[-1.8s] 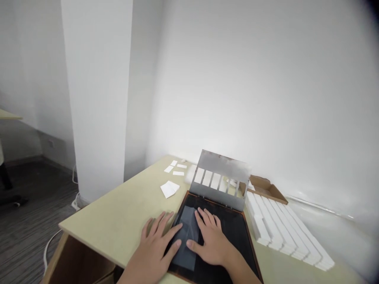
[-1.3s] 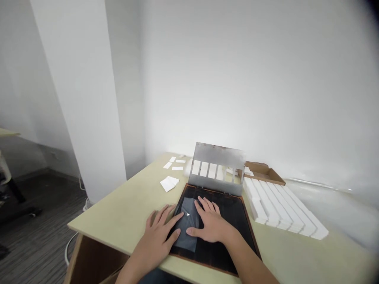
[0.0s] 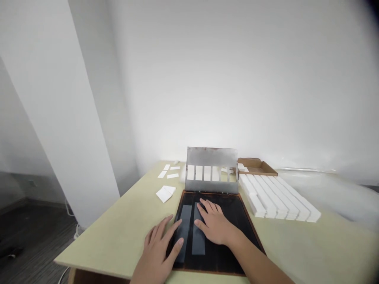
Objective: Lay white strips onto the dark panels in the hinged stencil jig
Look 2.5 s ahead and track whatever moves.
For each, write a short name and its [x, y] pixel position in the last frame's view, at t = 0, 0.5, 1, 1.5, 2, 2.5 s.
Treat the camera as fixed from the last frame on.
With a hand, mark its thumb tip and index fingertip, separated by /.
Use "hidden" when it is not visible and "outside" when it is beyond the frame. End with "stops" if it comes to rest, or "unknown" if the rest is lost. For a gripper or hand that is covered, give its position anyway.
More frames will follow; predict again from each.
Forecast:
translucent film strip: [184, 230] [184, 227] [185, 224] [185, 221] [186, 218] [186, 217]
translucent film strip: [198, 232] [198, 230] [196, 226] [196, 224] [196, 221] [196, 219]
right hand: [196, 220]/[198, 204] [197, 217]/[198, 214] [196, 218]/[196, 210] [196, 218]/[198, 208] [196, 218]/[198, 206] [196, 219]/[199, 205]

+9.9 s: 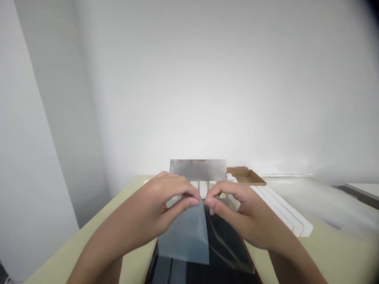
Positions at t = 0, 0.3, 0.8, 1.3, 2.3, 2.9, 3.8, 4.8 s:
translucent film strip: [185, 233] [186, 236] [187, 241] [190, 242] [200, 242] [202, 244] [200, 247] [204, 254]
clear plastic backing sheet: [216, 241] [218, 244] [220, 245] [222, 244] [236, 244] [240, 245] [240, 245] [249, 250]
left hand: [194, 201]/[198, 208] [197, 199]/[203, 203] [197, 201]/[209, 202] [199, 201]/[213, 205] [204, 199]/[215, 204] [203, 200]/[219, 200] [198, 197]/[210, 206] [179, 220]/[192, 245]
right hand: [209, 200]/[209, 210] [209, 201]/[210, 211] [210, 199]/[212, 210] [210, 199]/[211, 211] [214, 194]/[216, 209] [216, 192]/[216, 206] [218, 196]/[220, 211] [226, 196]/[229, 208]

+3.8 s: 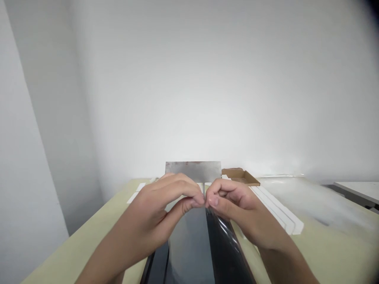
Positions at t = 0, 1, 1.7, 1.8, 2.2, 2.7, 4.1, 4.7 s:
translucent film strip: [191, 246] [194, 253] [192, 257] [192, 258] [210, 245] [210, 252] [211, 249] [214, 249]
clear plastic backing sheet: [228, 243] [236, 247] [239, 246] [239, 246] [251, 249] stops
left hand: [190, 199]/[201, 207] [171, 221]/[184, 244] [162, 229]/[175, 254] [161, 228]/[175, 255] [169, 238]/[185, 228] [206, 223]/[227, 197] [207, 209]/[227, 190] [209, 210]/[224, 189]
right hand: [208, 197]/[210, 211] [216, 197]/[219, 209] [217, 197]/[221, 208] [217, 197]/[221, 208] [225, 188]/[228, 200] [224, 190]/[227, 201] [224, 190]/[228, 202] [226, 189]/[229, 205]

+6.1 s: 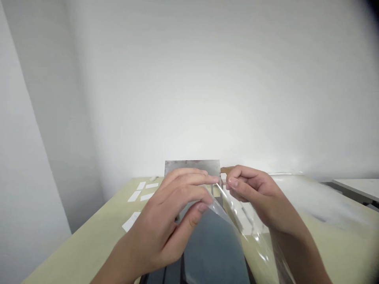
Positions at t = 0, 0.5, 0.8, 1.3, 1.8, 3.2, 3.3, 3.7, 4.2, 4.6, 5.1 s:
translucent film strip: [212, 246] [184, 243] [172, 241] [158, 240] [189, 225] [193, 258] [193, 257] [193, 250] stops
clear plastic backing sheet: [252, 237] [258, 204] [272, 198] [291, 211] [293, 209] [290, 220] [291, 221] [292, 222] [294, 224] [293, 226] [292, 229]
translucent film strip: hidden [218, 175] [241, 181] [273, 191] [261, 189] [259, 203] [258, 204] [259, 204] [262, 207] [260, 206] [257, 209]
right hand: [229, 180]/[230, 193] [264, 158]/[265, 165] [278, 158]/[280, 163] [281, 159]/[281, 164] [281, 159]/[282, 165] [277, 162]/[276, 165] [278, 163]/[276, 167] [280, 163]/[279, 168] [281, 163]/[280, 167] [280, 163]/[278, 168] [277, 164]/[275, 170]

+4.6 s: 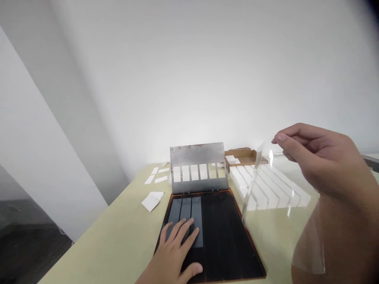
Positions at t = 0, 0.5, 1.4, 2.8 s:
translucent film strip: [197, 220] [197, 220] hidden [173, 222]
clear plastic backing sheet: [284, 202] [282, 205] [207, 207] [204, 210]
translucent film strip: [252, 185] [249, 187] [176, 211] [182, 204]
left hand: [196, 265]/[201, 230] [197, 264]/[201, 231] [184, 177]/[189, 179] [183, 178]/[189, 184]
right hand: [276, 140]/[276, 145] [272, 140]/[271, 148] [208, 173]/[209, 178] [190, 182]/[195, 186]

